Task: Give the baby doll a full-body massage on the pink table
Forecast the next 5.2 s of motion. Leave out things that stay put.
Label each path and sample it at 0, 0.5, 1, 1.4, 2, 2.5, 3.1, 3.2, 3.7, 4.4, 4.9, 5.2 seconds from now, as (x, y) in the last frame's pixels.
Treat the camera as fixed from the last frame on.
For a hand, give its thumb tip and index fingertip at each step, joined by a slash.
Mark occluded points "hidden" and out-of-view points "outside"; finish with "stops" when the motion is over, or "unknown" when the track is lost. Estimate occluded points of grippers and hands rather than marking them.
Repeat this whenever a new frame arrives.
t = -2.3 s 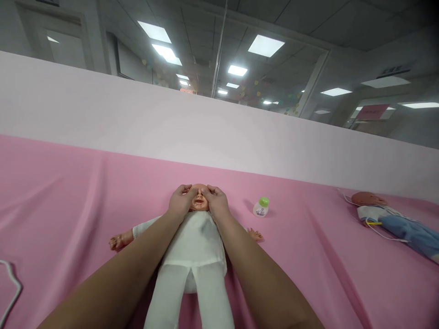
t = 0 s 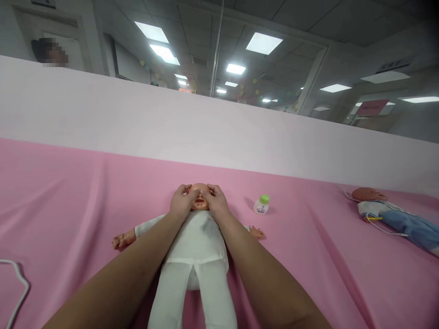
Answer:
left hand: (198, 190)/(192, 187) (191, 192)/(192, 186) (197, 189)/(194, 187) (191, 191)/(193, 187) (192, 189)/(194, 187) (193, 193)/(192, 189) (200, 206)/(197, 193) (199, 205)/(196, 193) (199, 200)/(195, 193) (192, 197)/(194, 194) (199, 204)/(196, 195) (194, 198)/(195, 193)
right hand: (202, 191)/(206, 185) (208, 191)/(207, 185) (202, 191)/(206, 187) (207, 190)/(207, 186) (209, 188)/(207, 187) (199, 209)/(211, 185) (200, 209)/(211, 187) (202, 208)/(211, 188) (206, 201)/(209, 189) (209, 200)/(207, 192) (200, 207)/(208, 193) (208, 201)/(206, 192)

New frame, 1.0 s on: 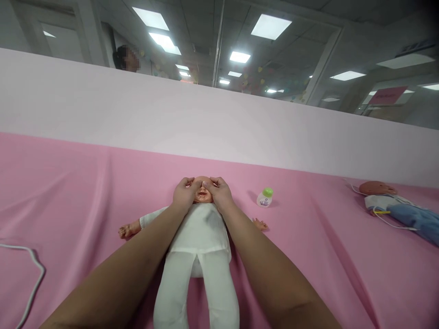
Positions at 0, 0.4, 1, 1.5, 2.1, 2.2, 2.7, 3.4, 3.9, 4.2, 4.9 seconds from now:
left hand: (199, 182)/(196, 180) (194, 183)/(195, 179) (195, 181)/(196, 180) (196, 185)/(195, 182) (203, 198)/(199, 185) (202, 197)/(198, 185) (201, 193)/(198, 185) (195, 189)/(197, 186) (201, 196)/(198, 187) (196, 190)/(197, 186) (198, 191)/(197, 186)
right hand: (204, 183)/(208, 179) (210, 183)/(209, 179) (211, 180)/(209, 179) (201, 201)/(213, 177) (202, 201)/(214, 180) (204, 200)/(213, 180) (208, 193)/(212, 182) (212, 192)/(210, 184) (203, 199)/(210, 186) (210, 193)/(209, 185) (209, 194)/(209, 186)

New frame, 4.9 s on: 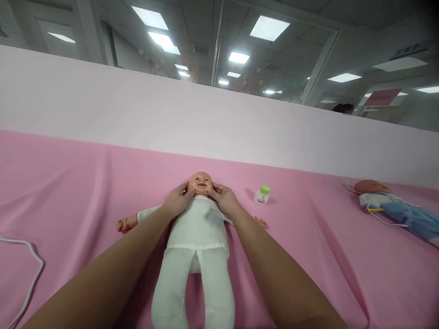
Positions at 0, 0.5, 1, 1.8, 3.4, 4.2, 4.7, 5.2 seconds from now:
small bottle with green cap: (263, 195) (263, 195) (263, 195) (263, 195) (267, 190) (239, 191) (246, 188) (244, 192)
left hand: (196, 188)/(195, 183) (200, 191)/(197, 184) (192, 185)/(194, 183) (192, 185)/(193, 183) (214, 186)/(215, 180) (241, 174)/(237, 184) (239, 175)/(238, 187) unknown
right hand: (207, 190)/(207, 183) (200, 195)/(208, 184) (211, 185)/(206, 186) (209, 188)/(206, 188) (260, 186)/(261, 183) (239, 196)/(240, 182) (241, 193)/(244, 180) (243, 194)/(237, 182)

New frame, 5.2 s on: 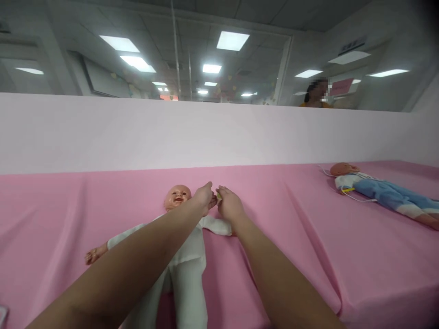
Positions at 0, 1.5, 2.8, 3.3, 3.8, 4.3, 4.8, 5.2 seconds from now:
right hand: (221, 199)/(215, 188) (146, 278)/(154, 223) (166, 278)/(160, 239) (177, 251)/(176, 223) (191, 231)/(188, 217) (191, 237)/(186, 223) (172, 265)/(168, 237) (185, 235)/(189, 215)

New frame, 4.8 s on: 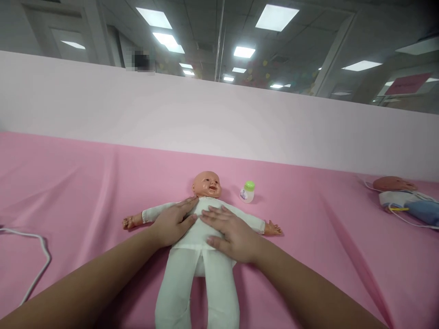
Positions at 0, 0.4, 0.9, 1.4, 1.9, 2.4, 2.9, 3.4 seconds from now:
left hand: (197, 215)/(197, 199) (197, 219)/(200, 200) (203, 236)/(213, 217) (195, 213)/(197, 198) (196, 216)/(197, 199) (208, 273)/(225, 241) (208, 214)/(215, 205) (198, 206)/(199, 197)
right hand: (203, 246)/(197, 218) (214, 220)/(216, 201) (217, 218)/(216, 201) (213, 233)/(206, 211) (209, 228)/(206, 207) (217, 218)/(215, 200) (218, 219)/(216, 200) (206, 265)/(191, 248)

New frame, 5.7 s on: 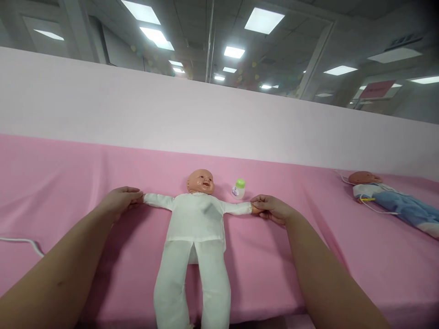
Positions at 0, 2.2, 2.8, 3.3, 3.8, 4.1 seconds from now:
left hand: (144, 193)/(142, 193) (141, 194)/(148, 197) (138, 195)/(144, 199) (140, 195)/(145, 197) (138, 199)/(142, 202) (137, 197)/(138, 206)

